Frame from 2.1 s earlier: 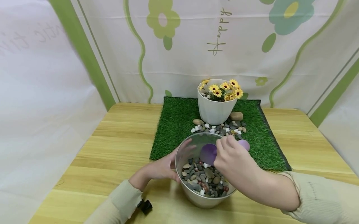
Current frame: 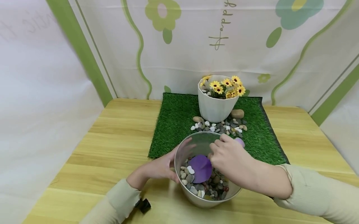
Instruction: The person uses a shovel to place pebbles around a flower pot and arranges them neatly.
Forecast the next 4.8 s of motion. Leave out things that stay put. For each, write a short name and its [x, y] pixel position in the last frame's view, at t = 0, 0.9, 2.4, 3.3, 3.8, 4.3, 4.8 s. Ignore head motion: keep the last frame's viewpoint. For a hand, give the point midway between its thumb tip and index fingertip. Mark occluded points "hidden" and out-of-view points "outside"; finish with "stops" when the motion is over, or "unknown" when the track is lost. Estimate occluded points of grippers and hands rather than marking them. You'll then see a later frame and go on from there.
purple garden shovel: [205, 167] [211, 165] [238, 132] [232, 128] [229, 127] [240, 125] [242, 122]
white pebble: [191, 170] [190, 165] [218, 126] [219, 124] [218, 125] stops
right hand: [220, 161] [223, 162] [254, 135] [241, 131] [243, 130] [255, 128] [259, 127]

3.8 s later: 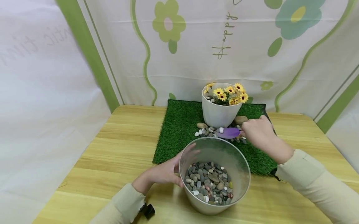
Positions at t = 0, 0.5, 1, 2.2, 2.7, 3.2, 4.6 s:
purple garden shovel: [232, 133] [244, 130] [244, 127] [218, 166] [211, 163] [208, 172] [218, 161]
small scoop of gray pebbles: hidden hidden hidden hidden hidden [193, 176] [197, 164]
right hand: [246, 135] [258, 133] [262, 132] [238, 166] [230, 163] [219, 169] [232, 159]

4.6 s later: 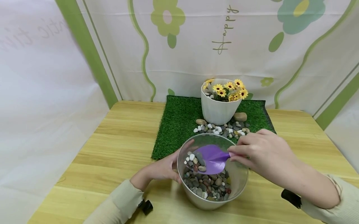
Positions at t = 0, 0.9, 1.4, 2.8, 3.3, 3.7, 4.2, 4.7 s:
purple garden shovel: [217, 159] [221, 153] [219, 148] [209, 122] [212, 121] [220, 121] [222, 130] [219, 157]
small scoop of gray pebbles: [196, 162] [203, 158] [201, 149] [199, 119] hidden hidden hidden hidden
right hand: [231, 157] [236, 150] [231, 147] [217, 126] [221, 123] [232, 123] [242, 135] [238, 157]

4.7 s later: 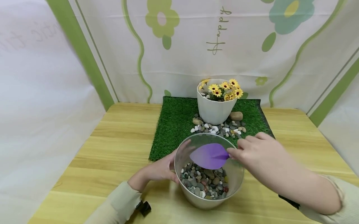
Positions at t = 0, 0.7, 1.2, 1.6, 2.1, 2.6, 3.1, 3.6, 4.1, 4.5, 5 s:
purple garden shovel: [216, 156] [213, 174] [207, 170] [209, 168] [211, 165] [212, 162] [217, 155] [222, 133] [214, 123] [209, 124] [208, 126]
scoop of gray and beige pebbles: hidden [200, 177] [191, 172] [189, 171] [188, 166] [187, 161] [192, 153] [200, 128] [195, 119] stops
right hand: [234, 156] [232, 169] [220, 167] [221, 166] [223, 162] [226, 159] [235, 155] [239, 133] [226, 124] [218, 126] [217, 131]

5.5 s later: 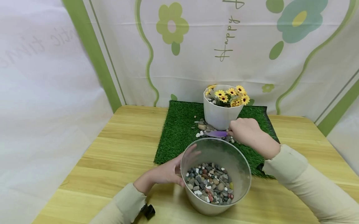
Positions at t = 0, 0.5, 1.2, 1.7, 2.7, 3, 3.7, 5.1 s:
purple garden shovel: [220, 134] [224, 133] [229, 132] [219, 157] [212, 170] [211, 172] [210, 173] [220, 169]
scoop of white and dark pebbles: hidden hidden hidden hidden hidden [195, 174] [193, 176] [198, 167]
right hand: [232, 138] [235, 139] [248, 135] [238, 159] [230, 170] [229, 168] [222, 173] [238, 169]

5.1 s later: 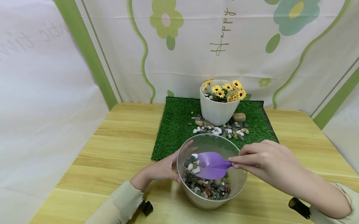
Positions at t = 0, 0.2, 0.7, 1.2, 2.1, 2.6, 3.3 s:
purple garden shovel: [216, 166] [217, 164] [227, 142] [242, 128] [246, 128] [251, 126] [259, 125]
scoop of white and dark pebbles: [193, 164] [194, 162] [204, 138] [223, 122] [229, 129] stops
right hand: [234, 165] [235, 163] [247, 144] [258, 129] [257, 131] [265, 128] [273, 131]

